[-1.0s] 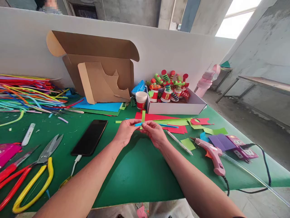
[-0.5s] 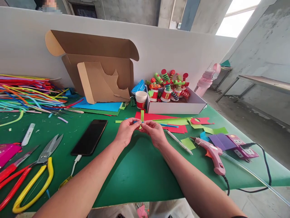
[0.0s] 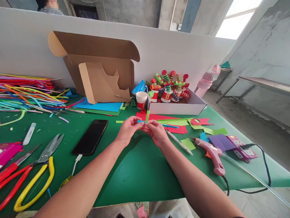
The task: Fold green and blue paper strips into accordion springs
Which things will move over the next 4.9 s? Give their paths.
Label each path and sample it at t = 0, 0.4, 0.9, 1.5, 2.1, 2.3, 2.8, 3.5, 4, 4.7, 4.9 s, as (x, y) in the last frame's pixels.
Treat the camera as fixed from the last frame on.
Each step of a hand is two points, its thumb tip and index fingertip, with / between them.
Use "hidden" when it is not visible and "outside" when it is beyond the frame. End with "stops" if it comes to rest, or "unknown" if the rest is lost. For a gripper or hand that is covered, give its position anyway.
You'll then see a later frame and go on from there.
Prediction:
left hand: (146, 122)/(142, 120) (145, 122)/(142, 124) (145, 122)/(143, 123) (143, 123)/(138, 127) (143, 118)/(142, 124) (145, 125)/(144, 124) (146, 122)/(141, 123) (146, 123)/(140, 126) (145, 124)/(140, 126) (148, 123)/(144, 125) (147, 123)/(143, 125)
right hand: (145, 123)/(148, 124) (141, 125)/(145, 125) (144, 123)/(146, 126) (145, 123)/(147, 127) (151, 119)/(153, 122) (149, 118)/(152, 123) (146, 119)/(149, 124) (146, 120)/(149, 125) stops

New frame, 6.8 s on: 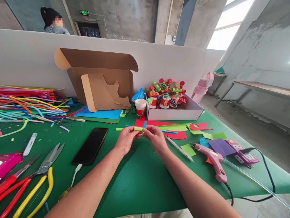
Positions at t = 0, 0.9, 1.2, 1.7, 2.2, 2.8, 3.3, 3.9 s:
right hand: (142, 129)/(144, 129) (142, 129)/(144, 130) (143, 128)/(145, 130) (141, 130)/(144, 132) (141, 130)/(143, 131) (148, 124)/(146, 130) (143, 130)/(144, 131) (142, 130)/(143, 131)

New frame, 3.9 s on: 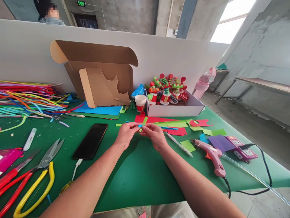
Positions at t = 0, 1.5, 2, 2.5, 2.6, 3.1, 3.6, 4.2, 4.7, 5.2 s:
left hand: (144, 126)/(144, 125) (145, 125)/(142, 125) (144, 125)/(141, 126) (145, 127)/(142, 126) (145, 127)/(142, 127) (146, 126)/(143, 125) (145, 127)/(140, 129) (138, 119)/(138, 123) (139, 120)/(139, 126) (142, 123)/(138, 124)

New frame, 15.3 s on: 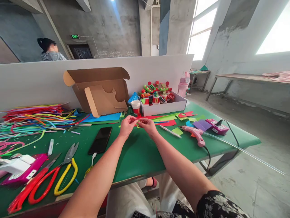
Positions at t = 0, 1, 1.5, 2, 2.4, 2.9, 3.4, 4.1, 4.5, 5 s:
right hand: (136, 121)/(138, 120) (138, 121)/(140, 120) (138, 121)/(141, 121) (138, 121)/(140, 120) (138, 121)/(140, 121) (139, 120)/(141, 121) (139, 118)/(141, 120) (138, 121)/(140, 122) (148, 114)/(148, 118) (200, 134)/(205, 141)

